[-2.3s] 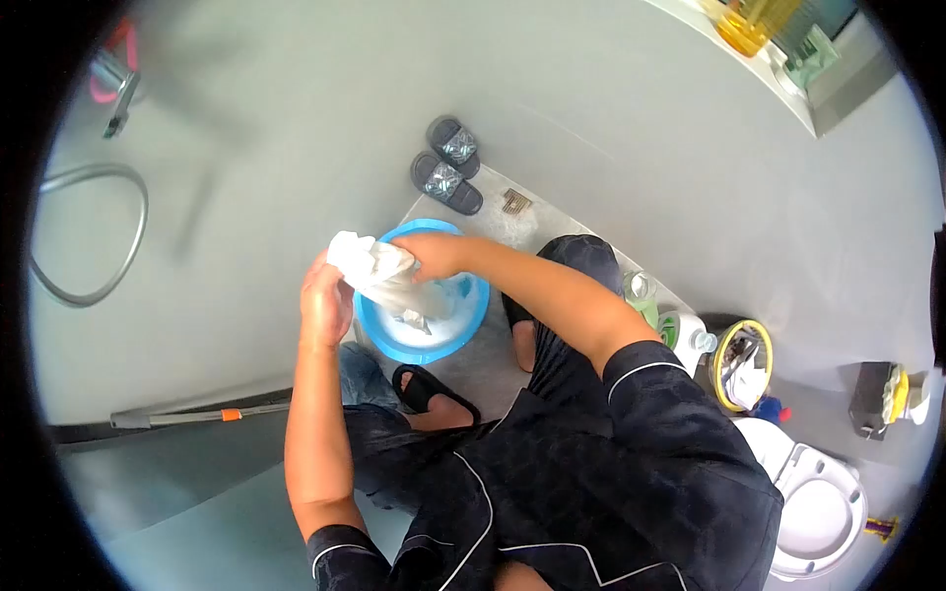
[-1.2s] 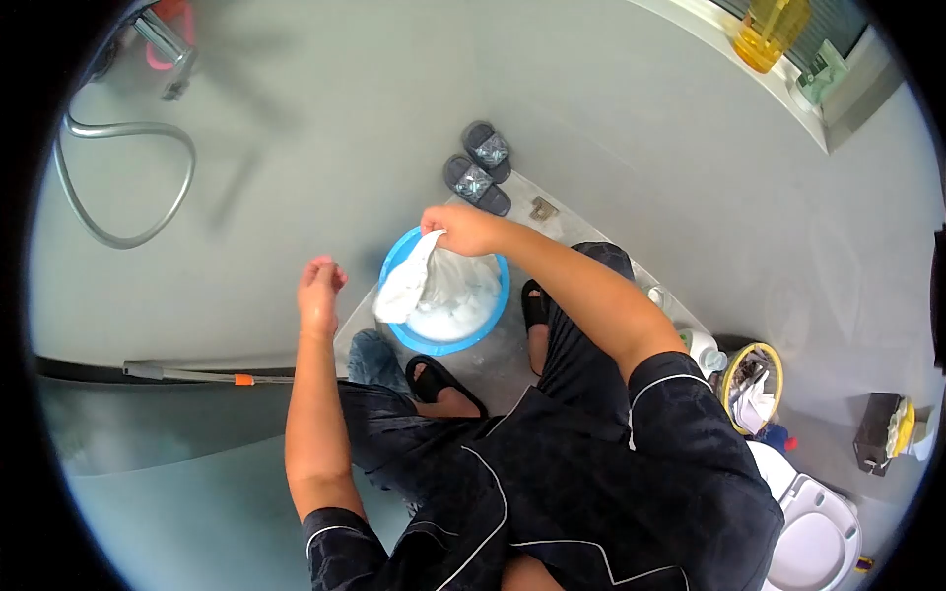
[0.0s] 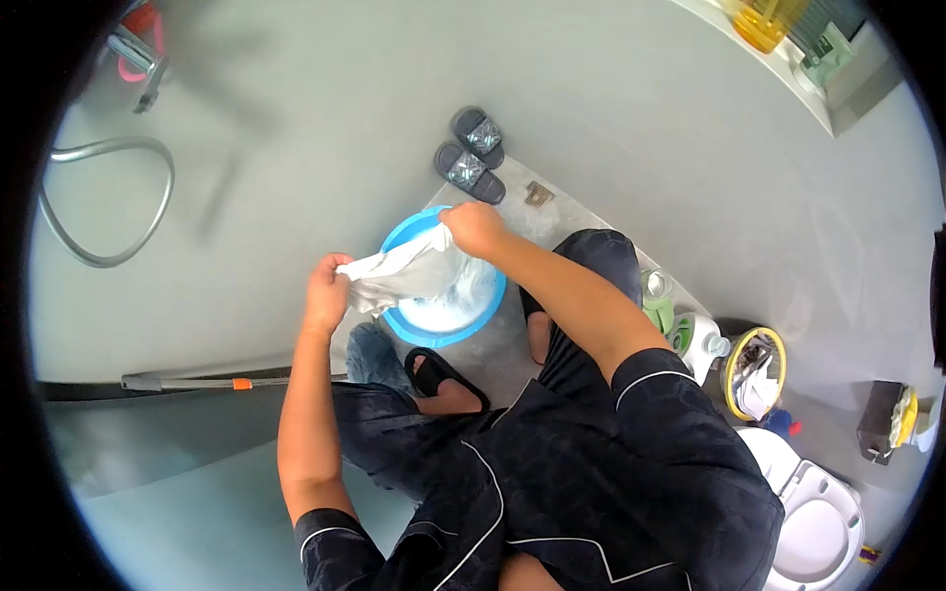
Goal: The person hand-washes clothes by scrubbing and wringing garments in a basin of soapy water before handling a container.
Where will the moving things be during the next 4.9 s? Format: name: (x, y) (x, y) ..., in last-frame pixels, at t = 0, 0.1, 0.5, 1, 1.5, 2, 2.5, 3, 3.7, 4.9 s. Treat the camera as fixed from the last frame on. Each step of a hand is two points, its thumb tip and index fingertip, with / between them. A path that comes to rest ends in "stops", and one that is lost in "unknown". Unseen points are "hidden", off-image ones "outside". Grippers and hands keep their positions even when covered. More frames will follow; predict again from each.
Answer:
white garment: (405, 272) (413, 270) (411, 274) (401, 272) (366, 243) (358, 248) (377, 273) (403, 258) (435, 227) (438, 292)
left hand: (341, 277)/(347, 264) (357, 283)/(363, 271) (360, 272)/(367, 275) (339, 248)/(334, 247) (274, 226)/(269, 224) (278, 233)/(273, 230) (342, 228)/(347, 212) (407, 280)/(394, 261) (412, 258)/(407, 249) (408, 275)/(421, 272)
right hand: (454, 224)/(450, 220) (456, 227)/(450, 223) (453, 234)/(448, 232) (439, 223)/(439, 215) (395, 187)/(401, 180) (383, 212)/(388, 205) (356, 239)/(348, 214) (371, 229)/(370, 232) (414, 181)/(402, 195) (432, 275)/(430, 270)

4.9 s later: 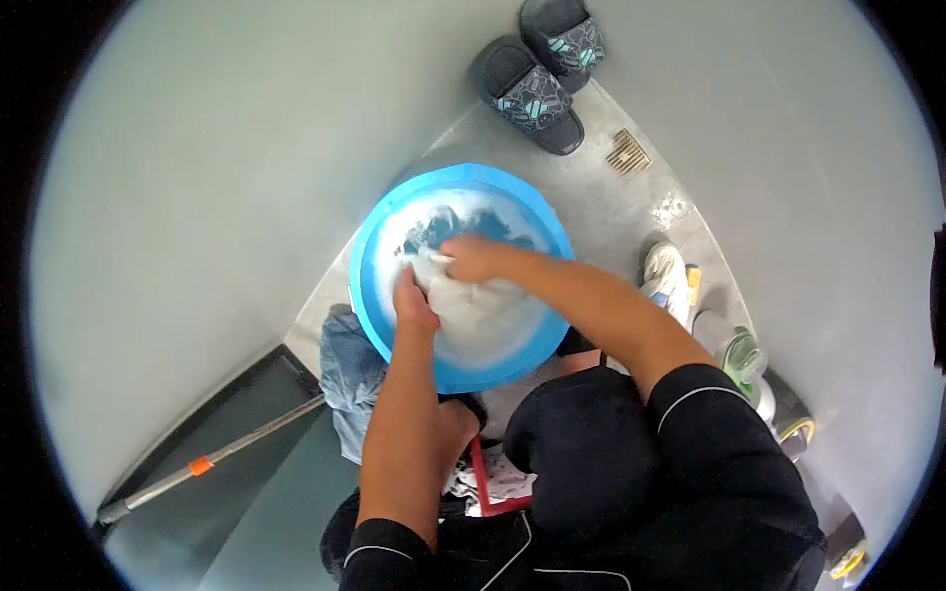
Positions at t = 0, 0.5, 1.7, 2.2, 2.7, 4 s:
white garment: (455, 297) (488, 328) (444, 282) (489, 264) (506, 269) (493, 271)
left hand: (408, 262)/(428, 253) (426, 255)/(454, 249) (410, 260)/(431, 249) (424, 256)/(450, 250) (413, 250)/(432, 260) (421, 252)/(452, 258)
right hand: (448, 273)/(445, 259) (427, 287)/(441, 283) (435, 280)/(434, 264) (433, 293)/(444, 291) (442, 277)/(456, 278) (430, 305)/(446, 306)

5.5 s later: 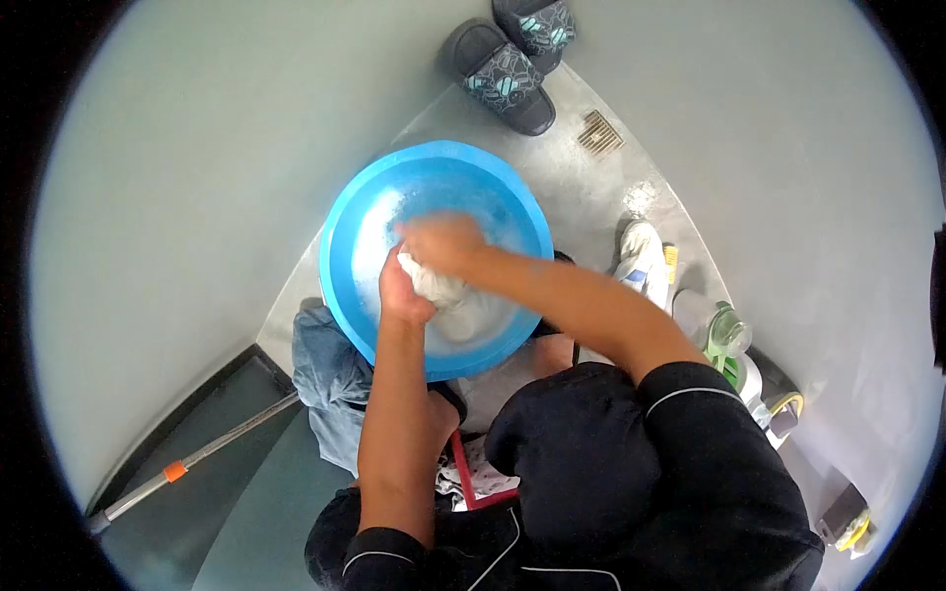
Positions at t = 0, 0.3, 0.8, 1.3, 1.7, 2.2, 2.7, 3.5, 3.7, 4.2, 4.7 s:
white garment: (439, 287) (432, 270) (450, 304) (420, 247) (425, 262) (448, 283) (428, 275) (418, 254) (431, 252) (419, 254) (437, 274)
left hand: (399, 236)/(432, 229) (380, 250)/(404, 234) (405, 239)/(430, 232) (376, 244)/(402, 227) (387, 247)/(417, 237) (401, 238)/(443, 228) (388, 250)/(416, 240) (376, 252)/(400, 240) (394, 249)/(419, 240) (384, 256)/(412, 242) (381, 248)/(408, 237)
right hand: (402, 240)/(412, 236) (431, 254)/(435, 249) (391, 322)/(402, 309) (437, 215)/(436, 201) (405, 317)/(406, 305) (424, 223)/(439, 215) (419, 258)/(427, 251) (421, 234)/(435, 218) (439, 246)/(456, 227) (391, 284)/(411, 284) (438, 250)/(435, 237)

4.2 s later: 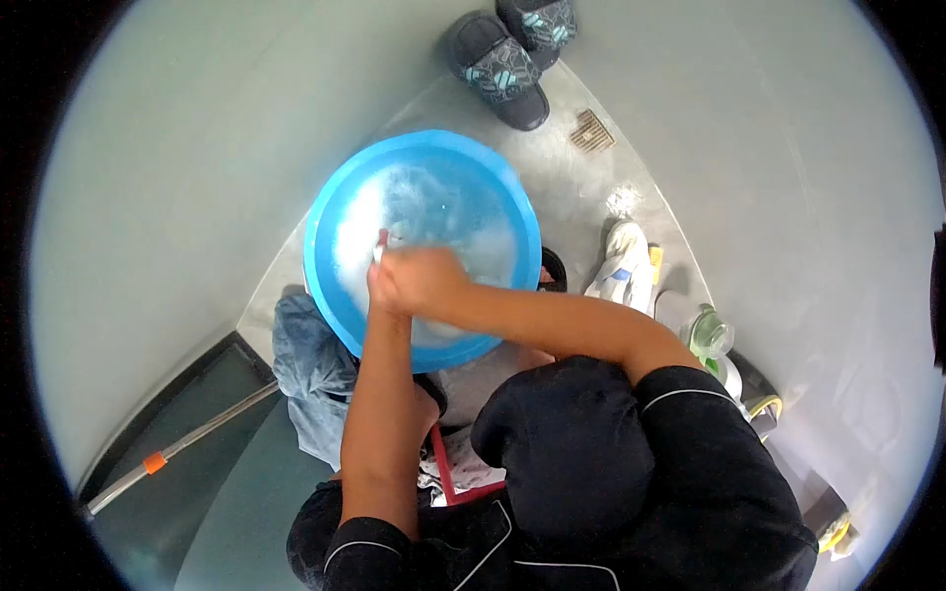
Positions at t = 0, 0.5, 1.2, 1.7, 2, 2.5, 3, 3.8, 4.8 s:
white garment: (406, 244) (423, 265) (384, 256) (410, 242) (407, 247) (404, 231) (362, 268) (379, 254) (396, 285)
left hand: (371, 244)/(400, 231) (368, 236)/(395, 227) (365, 242)/(390, 234) (374, 233)/(395, 223) (378, 238)/(409, 235) (413, 235)/(407, 188) (311, 248)/(313, 229) (341, 234)/(371, 227) (371, 264)/(361, 246)
right hand: (378, 273)/(397, 273) (424, 241)/(422, 227) (374, 295)/(392, 285) (434, 226)/(440, 211) (386, 290)/(398, 284) (418, 237)/(388, 193) (423, 256)/(410, 229) (410, 239)/(417, 215) (414, 285)/(422, 286)

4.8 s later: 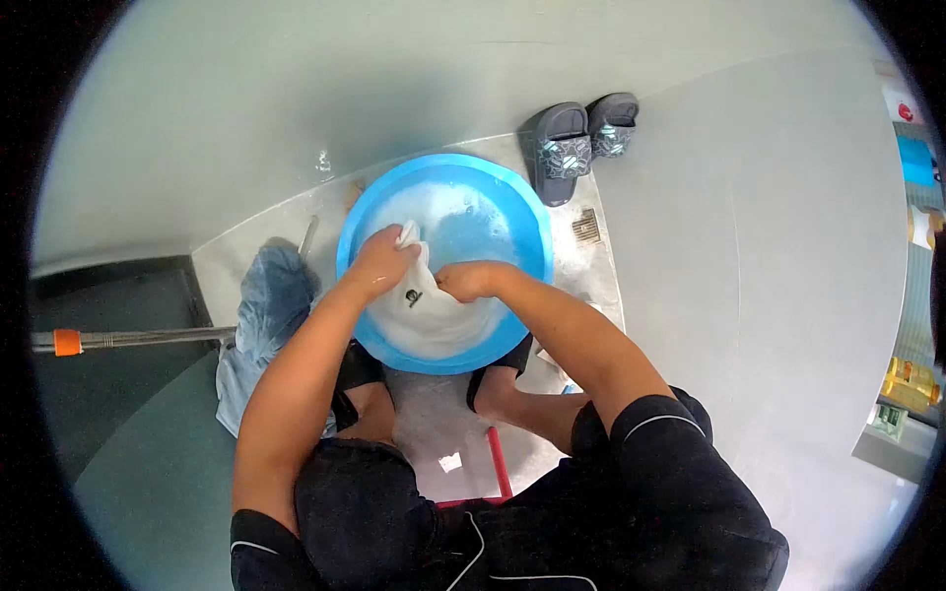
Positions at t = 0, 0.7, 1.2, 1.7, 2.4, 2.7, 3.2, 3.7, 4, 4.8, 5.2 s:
white garment: (415, 281) (404, 249) (429, 247) (396, 251) (422, 259) (391, 266) (426, 234) (400, 242) (407, 258) (416, 237) (431, 256)
left hand: (410, 251)/(398, 232) (405, 209)/(429, 226) (396, 214)/(416, 219) (397, 210)/(422, 226) (392, 215)/(412, 223) (400, 212)/(421, 225) (378, 208)/(401, 211) (396, 207)/(418, 220) (400, 221)/(419, 229) (408, 212)/(431, 224) (424, 212)/(441, 220)
right hand: (432, 287)/(432, 292) (385, 277)/(397, 266) (465, 204)/(457, 217) (369, 282)/(384, 278) (429, 236)/(433, 231) (376, 274)/(392, 257) (473, 203)/(475, 214) (374, 274)/(389, 269) (412, 214)/(422, 233) (385, 266)/(401, 266) (442, 208)/(444, 229)

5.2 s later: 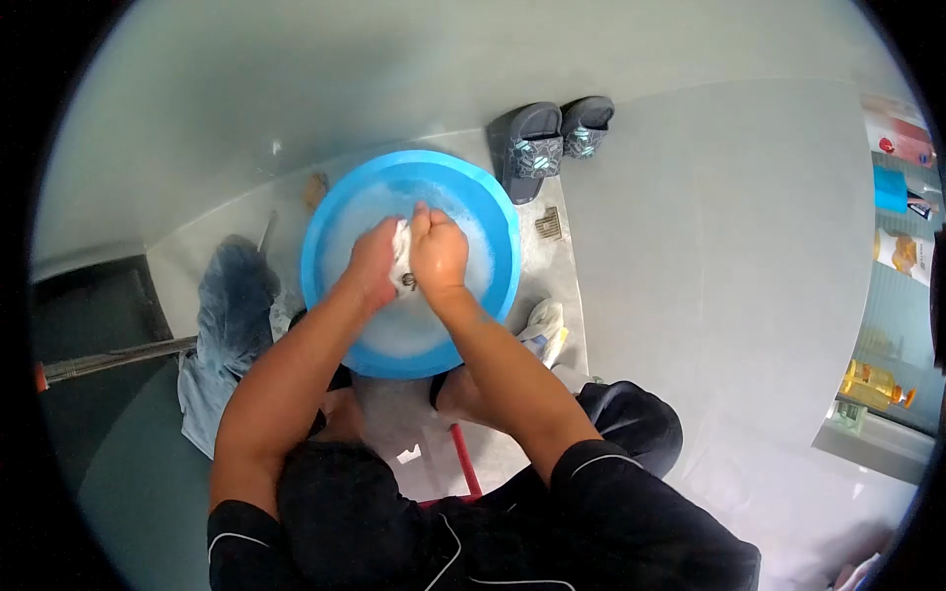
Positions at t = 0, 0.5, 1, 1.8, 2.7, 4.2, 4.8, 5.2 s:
white garment: (402, 259) (390, 220) (373, 239) (422, 252) (438, 217) (378, 269) (394, 243) (379, 235)
left hand: (395, 212)/(412, 220) (355, 198)/(376, 205) (376, 204)/(393, 219) (402, 281)/(404, 270) (362, 178)/(356, 169) (371, 220)/(390, 224) (358, 206)/(388, 205) (374, 210)/(397, 221)
right hand: (416, 210)/(416, 231) (413, 214)/(423, 212) (349, 278)/(362, 272) (442, 253)/(415, 222) (500, 264)/(505, 246) (374, 219)/(387, 237) (408, 238)/(421, 219) (362, 242)/(382, 248)

